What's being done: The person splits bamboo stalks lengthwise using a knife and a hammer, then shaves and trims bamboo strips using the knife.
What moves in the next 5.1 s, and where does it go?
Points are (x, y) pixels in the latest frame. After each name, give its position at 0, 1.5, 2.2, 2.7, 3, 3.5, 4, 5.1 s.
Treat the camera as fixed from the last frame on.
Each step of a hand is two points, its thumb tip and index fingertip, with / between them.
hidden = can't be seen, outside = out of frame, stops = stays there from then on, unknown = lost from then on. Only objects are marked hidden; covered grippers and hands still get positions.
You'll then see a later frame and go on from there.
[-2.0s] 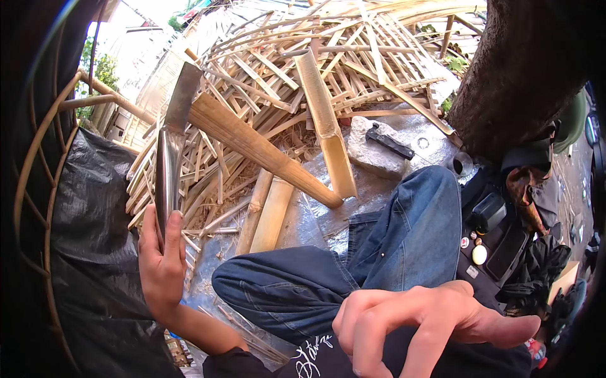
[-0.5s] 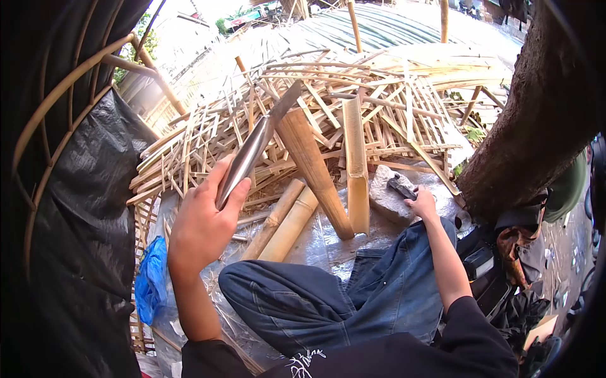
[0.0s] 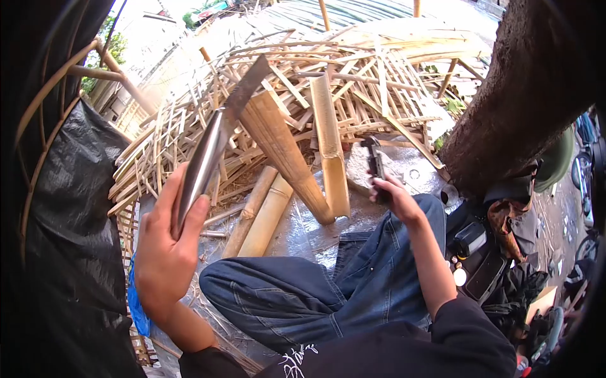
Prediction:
steel knife with metal handle: (218, 132) (232, 107) (233, 118) (229, 125) (214, 130) (210, 134) (222, 136) (215, 134)
black claw hammer: (377, 168) (402, 57) (305, 68) (290, 6) (309, 31) outside (304, 36) outside
half-round bamboo section: (286, 156) (295, 148) (267, 156) (253, 163) (236, 167) (226, 171) (239, 171) (229, 167)
left hand: (200, 199)/(186, 168) (187, 171)/(177, 164) (182, 185)/(179, 182) (177, 192)/(176, 188) (174, 194)/(171, 185) (173, 192)/(170, 188) (178, 198)/(176, 193) (174, 190)/(174, 185)
right hand: (376, 175)/(371, 180) (389, 101)/(386, 108) (337, 81)/(355, 94) (309, 23)/(327, 61) (330, 48)/(348, 65) outside/(334, 7) (314, 45)/(321, 69) outside

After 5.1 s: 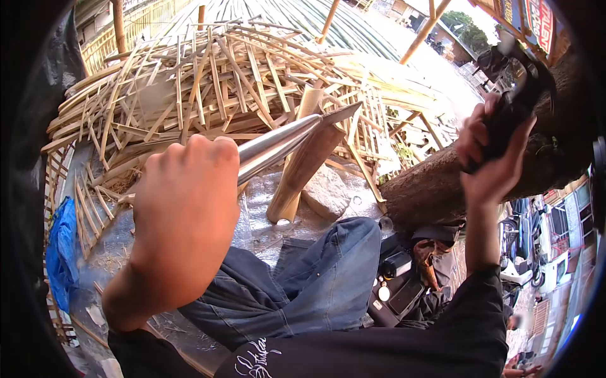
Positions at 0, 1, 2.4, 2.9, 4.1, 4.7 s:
steel knife with metal handle: (299, 132) (298, 133) (323, 154) (293, 148) (294, 159) (231, 144)
black claw hammer: (513, 109) (493, 95) (338, 191) (355, 200) stops
half-round bamboo section: (304, 170) (296, 167) (338, 164) (324, 167) (321, 164) (298, 167)
left hand: (216, 169)/(217, 163) (222, 164)/(221, 160) (304, 209)/(284, 203) (259, 224)/(245, 231) (289, 243)/(278, 260) (207, 210)/(191, 199)
right hand: (504, 106)/(465, 109) (501, 102)/(465, 112) (333, 201)/(331, 200) (268, 155)/(270, 186) (277, 176)/(295, 196) (337, 210)/(332, 208)

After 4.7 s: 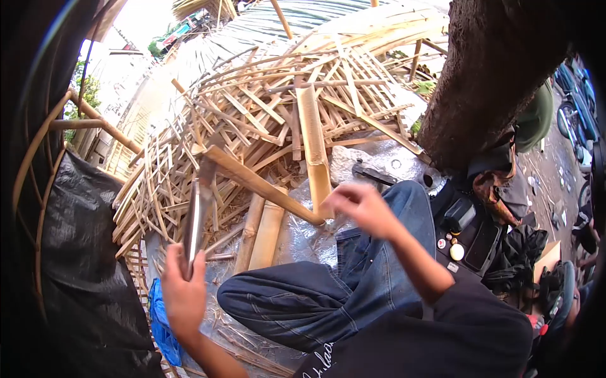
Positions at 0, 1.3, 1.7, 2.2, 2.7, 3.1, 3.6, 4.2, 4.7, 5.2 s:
steel knife with metal handle: (200, 203) (226, 221) (213, 196) (210, 187) (223, 195) (230, 205) (250, 225) (242, 226) (237, 217) (221, 214)
black claw hammer: (374, 175) (289, 169) (281, 166) (301, 155) (269, 147) (274, 139) (292, 146) (290, 128) (300, 156) (259, 178)
half-round bamboo section: (265, 187) (263, 196) (255, 179) (257, 184) (253, 193) (243, 200) (250, 198) (256, 195) (256, 193) (234, 200)
left hand: (202, 256)/(193, 252) (210, 252)/(188, 254) (194, 232)/(180, 239) (191, 232)/(180, 232) (204, 245)/(192, 241) (207, 253)/(196, 249) (217, 270)/(212, 269) (222, 271)/(212, 266) (219, 264)/(208, 256) (221, 248)/(213, 240)
right hand: (329, 203)/(329, 202) (288, 217)/(278, 182) (261, 204)/(272, 176) (290, 177)/(302, 173) (291, 159)/(302, 155) (297, 141)/(316, 151) (313, 153)/(328, 165) (300, 154)/(311, 164) (318, 161)/(331, 177) (283, 185)/(295, 186)

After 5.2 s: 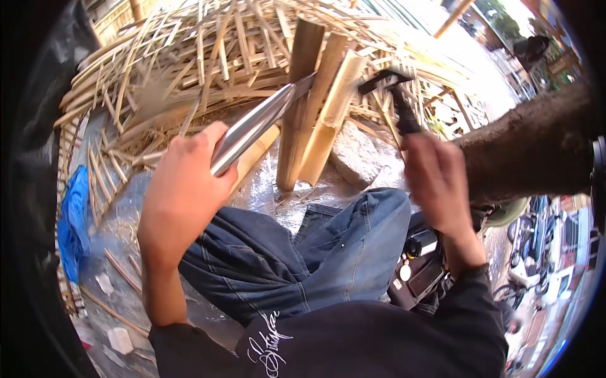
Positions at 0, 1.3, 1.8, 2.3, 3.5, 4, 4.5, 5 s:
steel knife with metal handle: (268, 115) (283, 128) (282, 124) (290, 140) (266, 146) (261, 151) (265, 159) (277, 166)
black claw hammer: (403, 112) (411, 112) (386, 103) (470, 122) (359, 151) (418, 119) (477, 107) (355, 141)
half-round bamboo section: (302, 109) (312, 110) (311, 105) (324, 107) (298, 104) (295, 106) (300, 109) (313, 110)
left hand: (238, 161)/(227, 145) (232, 184)/(223, 161) (251, 175)/(234, 147) (266, 180)/(254, 152) (244, 186)/(232, 165) (236, 185)/(225, 166) (238, 190)/(229, 170) (252, 197)/(246, 180)
right hand: (417, 137)/(402, 144) (434, 114)/(407, 116) (397, 122)/(389, 137) (437, 140)/(416, 148) (365, 162)/(370, 172) (417, 139)/(400, 158) (463, 132)/(422, 135) (380, 165)/(374, 165)

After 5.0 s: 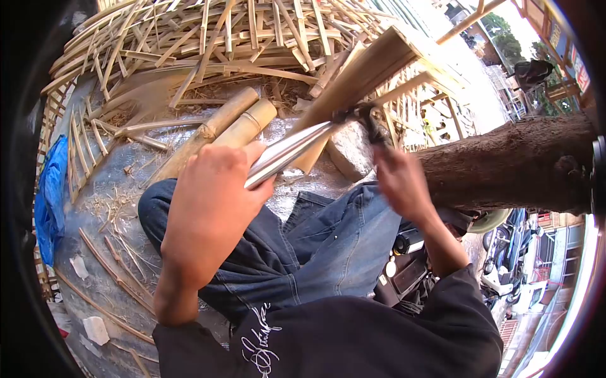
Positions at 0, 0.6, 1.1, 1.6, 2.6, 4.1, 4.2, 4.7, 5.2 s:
steel knife with metal handle: (298, 145) (290, 139) (294, 138) (279, 128) (284, 134) (280, 139) (284, 139) (283, 154) (278, 154)
black claw hammer: (377, 130) (462, 121) (439, 145) (353, 145) (483, 118) (463, 126) (481, 122) (344, 141) (361, 146)
half-round bamboo section: (348, 90) (340, 86) (339, 89) (321, 77) (327, 82) (323, 86) (328, 87) (333, 103) (308, 105)
left hand: (265, 178)/(259, 157) (260, 170)/(250, 152) (261, 167)/(253, 148) (249, 162)/(244, 148) (249, 166)/(245, 147) (251, 171)/(245, 158) (250, 170)/(243, 157) (251, 180)/(245, 166) (271, 193)/(257, 191)
right hand: (401, 158)/(391, 158) (447, 142)/(422, 149) (420, 142)/(405, 146) (366, 146)/(370, 156) (453, 134)/(426, 147) (454, 137)/(424, 151) (466, 131)/(431, 137) (357, 149)/(352, 156) (359, 153)/(369, 155)

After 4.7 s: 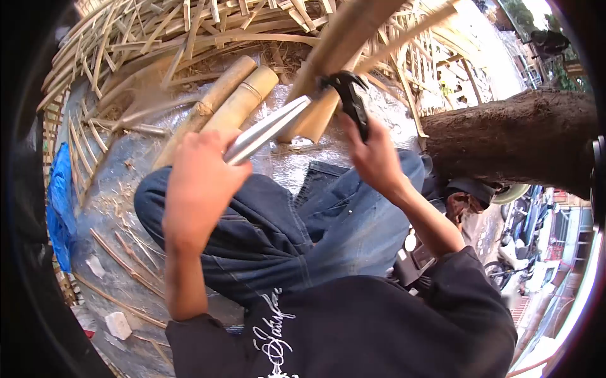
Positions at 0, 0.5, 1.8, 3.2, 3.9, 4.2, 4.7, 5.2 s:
steel knife with metal handle: (276, 125) (271, 125) (332, 146) (303, 154) (299, 171) (310, 166) (323, 149) (294, 158)
black claw hammer: (352, 104) (375, 109) (376, 117) stops
half-round bamboo section: (333, 59) (303, 64) (358, 67) (316, 69) (294, 54) (233, 68) (272, 89) (243, 86)
left hand: (240, 161)/(234, 144) (266, 174)/(250, 172) outside outside outside unknown
right hand: (368, 114)/(363, 122) (373, 117)/(384, 119) (323, 173)/(336, 183) (303, 168)/(307, 176) (300, 185)/(301, 188) (298, 185)/(307, 188) (314, 172)/(317, 182) (295, 185)/(298, 190)

